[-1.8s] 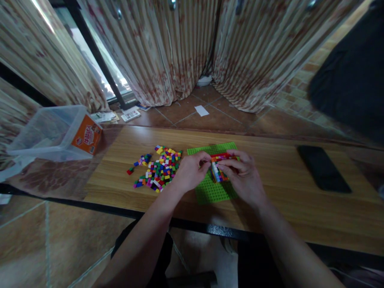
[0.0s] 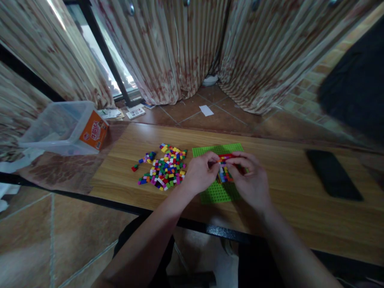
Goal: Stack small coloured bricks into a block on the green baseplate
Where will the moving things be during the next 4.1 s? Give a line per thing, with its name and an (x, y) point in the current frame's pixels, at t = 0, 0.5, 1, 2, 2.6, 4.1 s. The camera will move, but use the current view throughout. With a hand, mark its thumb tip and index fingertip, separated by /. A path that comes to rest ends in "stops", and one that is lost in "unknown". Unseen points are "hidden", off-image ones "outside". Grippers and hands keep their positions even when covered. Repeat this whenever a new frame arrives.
small yellow brick: hidden hidden hidden (176, 151) (201, 153) (224, 167)
left hand: (217, 165)/(221, 164) (205, 157)/(209, 157) (186, 150)/(189, 150) (172, 154)/(178, 151) (199, 154)/(199, 153) (216, 164)/(219, 164)
right hand: (228, 163)/(225, 164) (226, 162)/(224, 165) (225, 163)/(223, 166) (226, 165)/(223, 165) (235, 161)/(231, 160) (226, 170)/(227, 176)

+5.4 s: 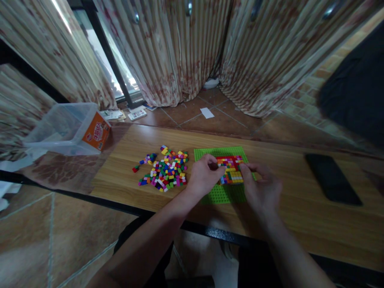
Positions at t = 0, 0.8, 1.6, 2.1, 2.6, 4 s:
small white brick: hidden hidden hidden hidden (204, 157) (216, 161)
small yellow brick: hidden hidden hidden hidden (201, 154) (215, 158)
left hand: (224, 168)/(218, 165) (227, 172)/(223, 163) (177, 157)/(183, 155) (179, 155)/(182, 157) (205, 158)/(205, 153) (221, 163)/(218, 161)
right hand: (243, 165)/(240, 168) (238, 163)/(235, 158) (238, 164)/(237, 160) (237, 164)/(237, 161) (230, 167)/(229, 162) (242, 167)/(238, 166)

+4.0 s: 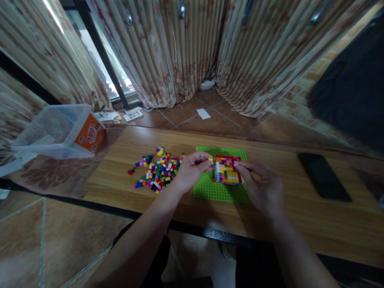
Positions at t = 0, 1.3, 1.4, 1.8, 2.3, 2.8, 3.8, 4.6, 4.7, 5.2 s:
long yellow brick: (160, 152) (160, 152) (160, 152) (160, 152) (160, 152) (176, 157) (220, 171) (231, 165) (238, 164) (232, 171)
left hand: (217, 163)/(213, 162) (211, 165)/(212, 164) (211, 166)/(211, 164) (205, 163)/(209, 161) (184, 162)/(187, 163) (156, 155)/(158, 156) (216, 174)/(220, 171) (217, 170)/(216, 172) (213, 168)/(213, 170) (212, 168)/(213, 169)
right hand: (237, 167)/(233, 166) (228, 173)/(225, 172) (227, 174)/(224, 173) (227, 177)/(224, 174) (227, 178)/(224, 174) (227, 176)/(226, 173) (223, 172)/(219, 170) (233, 169)/(229, 167) (238, 167)/(234, 166) (234, 172)/(231, 172)

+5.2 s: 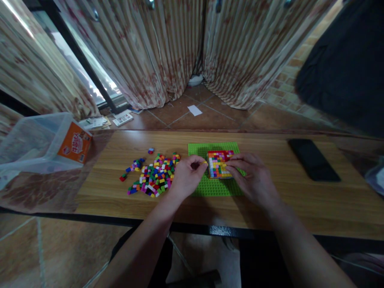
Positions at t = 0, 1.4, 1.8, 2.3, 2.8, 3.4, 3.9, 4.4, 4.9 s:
yellow rectangular brick: hidden (206, 164) (205, 163) (208, 162) (215, 166) (226, 162) (224, 166) stops
left hand: (206, 165)/(206, 166) (205, 165)/(207, 167) (205, 165)/(208, 165) (209, 164)/(209, 163) (216, 169)/(216, 164) (206, 165)/(209, 162) stops
right hand: (228, 166)/(224, 167) (227, 165)/(224, 165) (227, 170)/(220, 168) (226, 170)/(219, 168) (219, 169)/(215, 167) (230, 164)/(225, 163) (227, 168)/(226, 168) (231, 165)/(229, 165) (229, 171)/(225, 169)

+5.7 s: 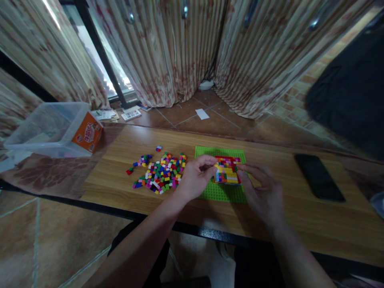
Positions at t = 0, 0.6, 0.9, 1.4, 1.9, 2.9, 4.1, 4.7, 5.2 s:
small yellow brick: hidden hidden (214, 162) (214, 163) (214, 163) (225, 170) (225, 173) stops
small yellow brick: (216, 166) (225, 171) (242, 169) (235, 172) (234, 172) hidden hidden hidden hidden
left hand: (216, 169)/(218, 164) (225, 174)/(225, 169) (215, 165)/(216, 163) (214, 165)/(215, 162) (214, 167)/(216, 163) (223, 173)/(225, 168) (224, 175)/(227, 170) stops
right hand: (238, 173)/(234, 168) (231, 173)/(227, 173) (245, 170)/(242, 168) (237, 172)/(234, 171) (236, 171)/(236, 173) (232, 173)/(229, 169) (227, 175)/(225, 174) stops

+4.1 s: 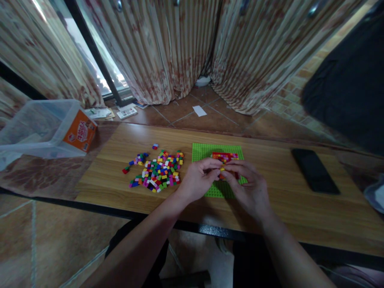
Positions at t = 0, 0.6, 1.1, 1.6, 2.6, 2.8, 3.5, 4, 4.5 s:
small white brick: hidden hidden hidden hidden (214, 162) (214, 162) (197, 153) hidden hidden
small yellow brick: (222, 170) (222, 170) (222, 170) (222, 171) (236, 168) (235, 169) stops
left hand: (221, 172)/(225, 167) (221, 173)/(225, 167) (221, 172)/(226, 168) (221, 172)/(225, 168) (214, 166)/(217, 163) (214, 165)/(217, 163) (198, 154)/(201, 151) (180, 151)/(184, 148) (177, 163)/(184, 162)
right hand: (224, 172)/(222, 170) (224, 172)/(222, 171) (224, 173)/(221, 171) (223, 173)/(221, 171) (238, 169)/(236, 169) (237, 169)/(235, 169) (239, 165)/(239, 166) (236, 165)/(236, 167) (240, 163)/(238, 166)

